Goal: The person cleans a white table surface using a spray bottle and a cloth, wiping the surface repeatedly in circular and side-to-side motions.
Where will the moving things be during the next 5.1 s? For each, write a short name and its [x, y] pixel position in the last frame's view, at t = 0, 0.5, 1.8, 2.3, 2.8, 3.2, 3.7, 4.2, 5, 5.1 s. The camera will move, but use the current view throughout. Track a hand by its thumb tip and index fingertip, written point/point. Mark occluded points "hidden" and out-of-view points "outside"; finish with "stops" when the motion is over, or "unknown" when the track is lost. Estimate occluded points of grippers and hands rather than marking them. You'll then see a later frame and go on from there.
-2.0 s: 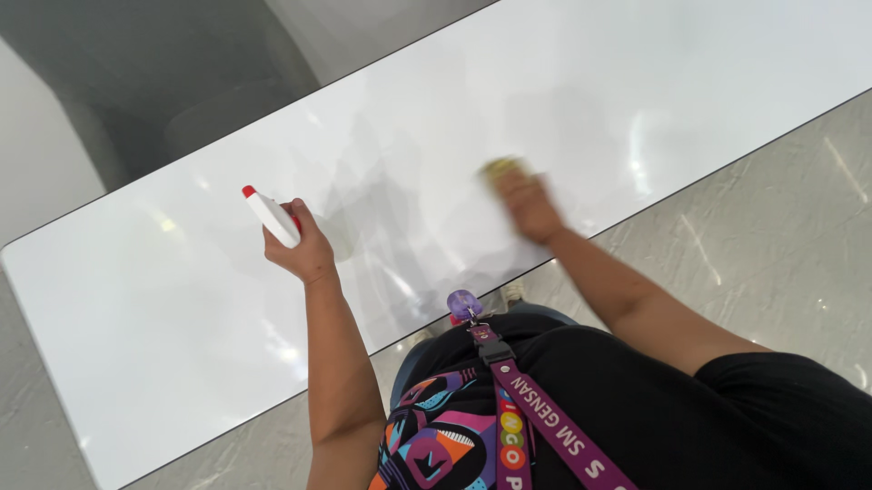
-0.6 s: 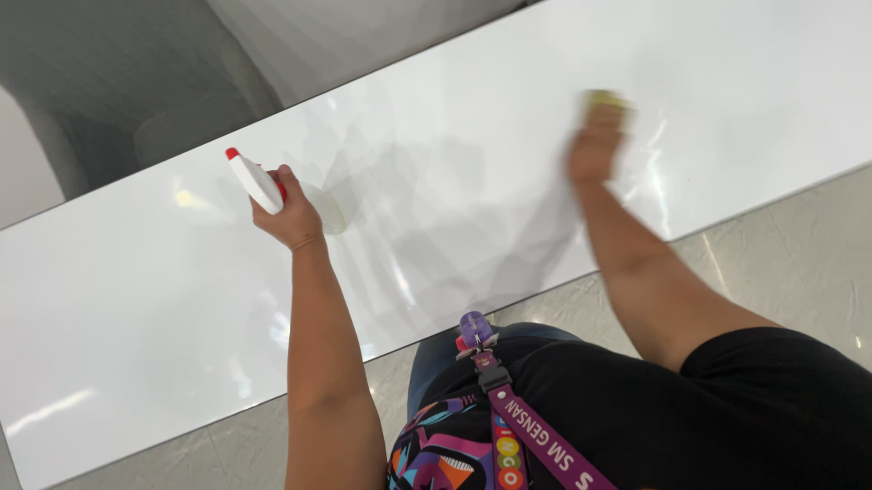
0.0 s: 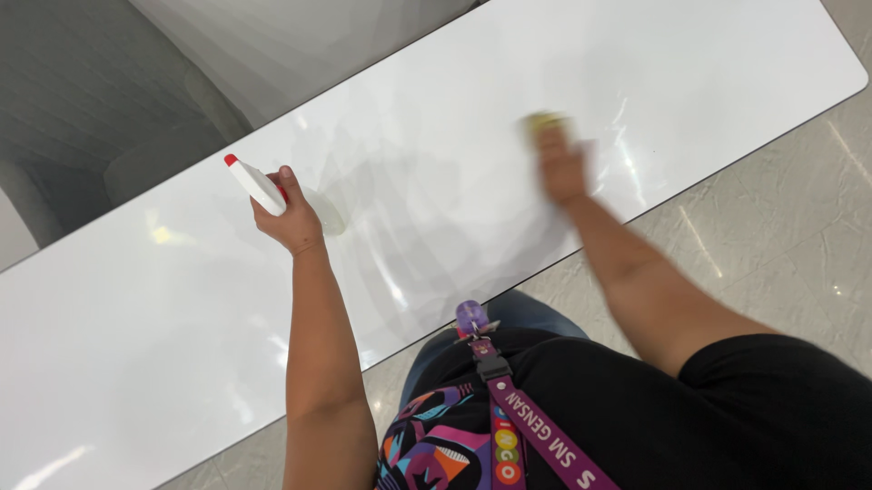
spray bottle with white and red trigger head: [278, 197] [271, 227] [242, 213] [293, 262] [287, 245] [264, 270] [255, 258] [253, 254] [262, 247] [262, 245]
yellow-green cloth: [549, 133] [411, 189] [389, 180] [605, 142] [484, 194] [640, 154] [467, 141] [496, 155] [499, 164] [506, 178]
left hand: [285, 168]/[284, 182] [276, 199]/[271, 206] [244, 185]/[239, 190] [303, 234]/[290, 231] [296, 219]/[294, 222] [272, 247]/[262, 246] [261, 232]/[247, 229] [258, 224]/[253, 226] [270, 222]/[260, 223] [269, 223]/[255, 221]
right hand: [546, 157]/[543, 126] [415, 230]/[402, 198] [398, 217]/[384, 189] [574, 137]/[593, 109] [491, 217]/[475, 192] [579, 155]/[594, 122] [467, 168]/[457, 141] [503, 179]/[478, 162] [510, 180]/[483, 174] [520, 195]/[491, 188]

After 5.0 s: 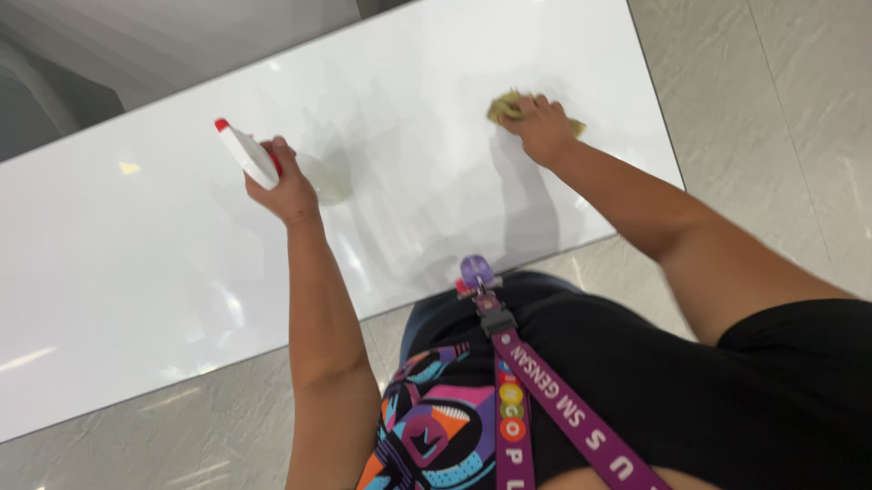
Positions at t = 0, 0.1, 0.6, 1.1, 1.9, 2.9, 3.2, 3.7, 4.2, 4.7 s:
spray bottle with white and red trigger head: [270, 165] [270, 163] [278, 164] [285, 174] [316, 173] [314, 192] [321, 193] [317, 191] [316, 186] [329, 192]
yellow-green cloth: [519, 112] [525, 126] [523, 128] [452, 184] [579, 3] [517, 83] [421, 208] [616, 73] [471, 150] [598, 67]
left hand: [280, 138]/[268, 139] [278, 140]/[263, 136] [287, 141]/[269, 135] [297, 151]/[277, 143] [332, 151]/[331, 156] [328, 171]/[313, 164] [336, 171]/[326, 169] [331, 168]/[316, 160] [332, 162]/[312, 151] [346, 171]/[340, 170]
right hand: [529, 130]/[502, 121] [538, 146]/[508, 137] [537, 148]/[507, 133] [457, 228]/[440, 191] [540, 25]/outside [493, 108]/[501, 73] [435, 233]/[407, 208] [588, 91]/[617, 57] [474, 148]/[454, 147] [590, 95]/[590, 56]

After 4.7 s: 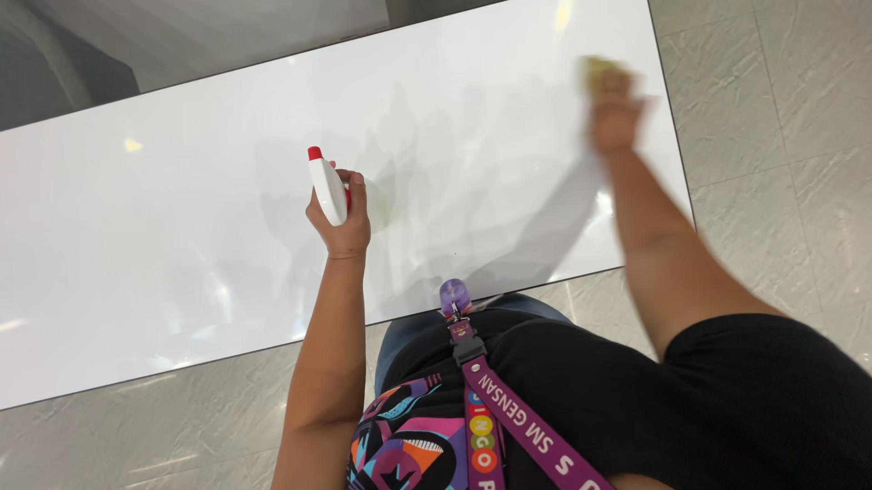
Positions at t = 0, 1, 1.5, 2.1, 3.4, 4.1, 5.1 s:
spray bottle with white and red trigger head: [339, 196] [321, 204] [358, 188] [265, 235] [313, 226] [267, 274] [274, 227]
yellow-green cloth: [606, 79] [677, 90] [584, 150] [581, 197] [430, 158] [739, 129] [557, 138]
left hand: [357, 175]/[352, 174] [336, 182]/[315, 170] [378, 169]/[360, 157] [278, 206]/[246, 198] [324, 196]/[296, 192] [274, 248]/[247, 243] [282, 199]/[265, 194]
right hand: [598, 106]/[599, 68] [659, 104]/[690, 83] [557, 175]/[570, 140] [574, 220]/[586, 188] [429, 185]/[406, 166] [712, 142]/[741, 124] [545, 156]/[551, 125]

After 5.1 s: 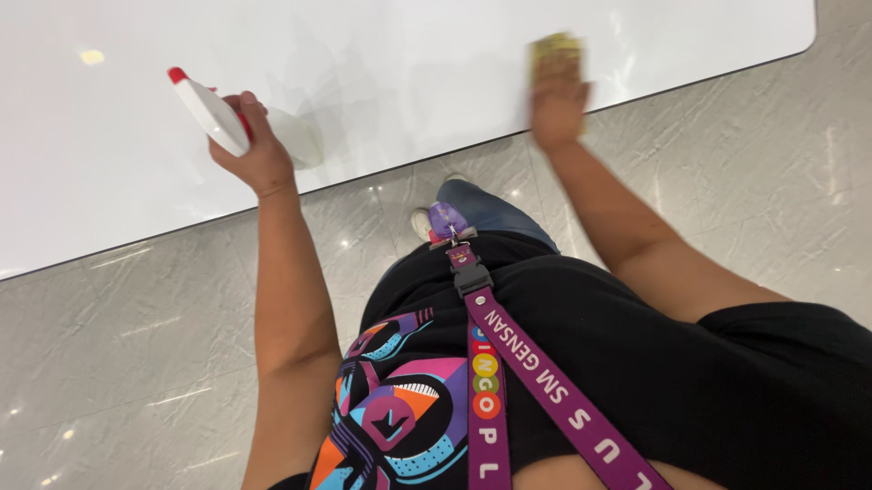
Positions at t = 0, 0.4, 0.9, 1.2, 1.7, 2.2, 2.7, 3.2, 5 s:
spray bottle with white and red trigger head: [238, 128] [231, 129] [231, 124] [231, 124] [232, 124] [228, 121] [237, 135] [220, 151] [184, 157]
yellow-green cloth: [557, 63] [589, 33] [589, 35] [586, 35] [583, 38] [582, 37] [589, 56] [614, 67] [639, 34]
left hand: [247, 95]/[227, 88] [237, 98]/[225, 94] [237, 92]/[218, 84] [238, 92]/[214, 83] [237, 88]/[229, 90] [235, 87]/[220, 84] [243, 105]/[219, 97] [229, 125]/[212, 119] [189, 116]/[180, 116]
right hand: [543, 82]/[552, 48] [576, 64]/[584, 29] [538, 66]/[548, 63] [536, 64]/[546, 61] [539, 71]/[547, 68] [535, 66]/[542, 61] [543, 84]/[567, 51] [600, 103]/[603, 70] [627, 61]/[636, 30]

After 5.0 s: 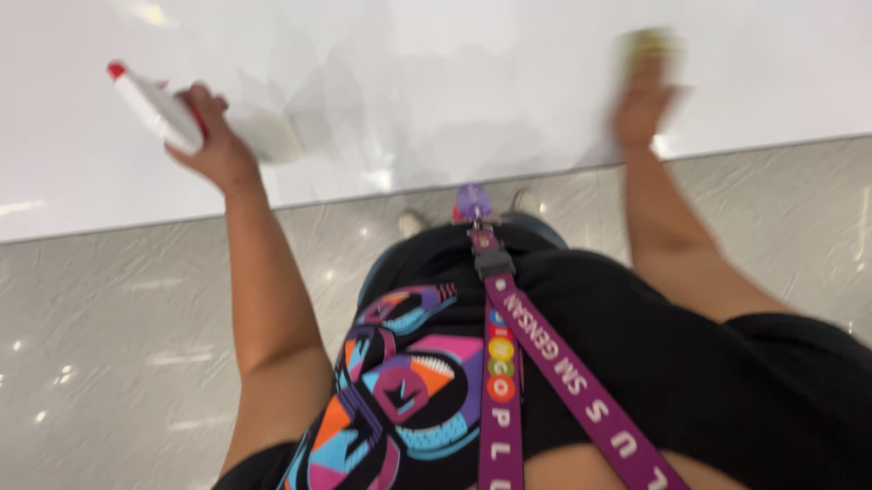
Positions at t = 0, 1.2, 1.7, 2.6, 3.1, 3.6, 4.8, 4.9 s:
spray bottle with white and red trigger head: [193, 125] [275, 164] [261, 149] [244, 120] [243, 119] [237, 126] [231, 132] [231, 135]
yellow-green cloth: [649, 54] [726, 77] [391, 68] outside outside [358, 64] [570, 63] [702, 69]
left hand: [202, 85]/[193, 85] [284, 132]/[262, 127] [269, 115]/[239, 109] [254, 85]/[228, 79] [255, 87]/[236, 84] [245, 91]/[220, 85] [240, 99]/[220, 94] [242, 101]/[220, 95]
right hand: [635, 79]/[647, 50] [688, 73]/[730, 52] [400, 99]/[382, 66] [437, 13]/outside [612, 2]/outside [367, 82]/[350, 50] [565, 94]/[562, 61] [677, 77]/[698, 47]

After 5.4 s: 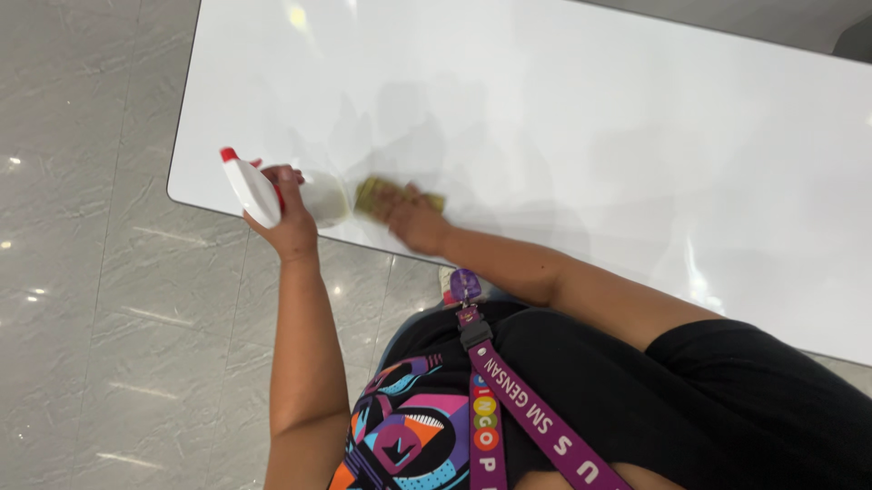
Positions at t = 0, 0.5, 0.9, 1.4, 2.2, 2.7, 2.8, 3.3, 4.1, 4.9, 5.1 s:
spray bottle with white and red trigger head: [274, 197] [288, 198] [275, 193] [310, 183] [318, 171] [313, 182] [314, 176] [318, 173] [328, 174] [368, 178] [387, 176]
yellow-green cloth: [386, 200] [685, 141] [435, 182] [722, 118] [580, 84] [515, 164] [449, 204] [701, 201] [728, 189] [546, 130] [632, 89]
left hand: [285, 170]/[262, 159] [299, 169]/[278, 159] [290, 166]/[267, 155] [328, 156]/[305, 145] [339, 147]/[319, 134] [327, 153]/[307, 138] [330, 151]/[309, 135] [336, 148]/[315, 134] [348, 153]/[329, 137] [392, 160]/[377, 148] [410, 166]/[400, 155]
right hand: [400, 218]/[380, 199] [688, 149]/[667, 103] [472, 172]/[465, 144] [683, 112]/[708, 91] [566, 117]/[571, 86] [510, 195]/[514, 164] [461, 233]/[451, 202] [665, 206]/[697, 190] [696, 195]/[727, 169] [549, 153]/[533, 123] [599, 112]/[612, 83]

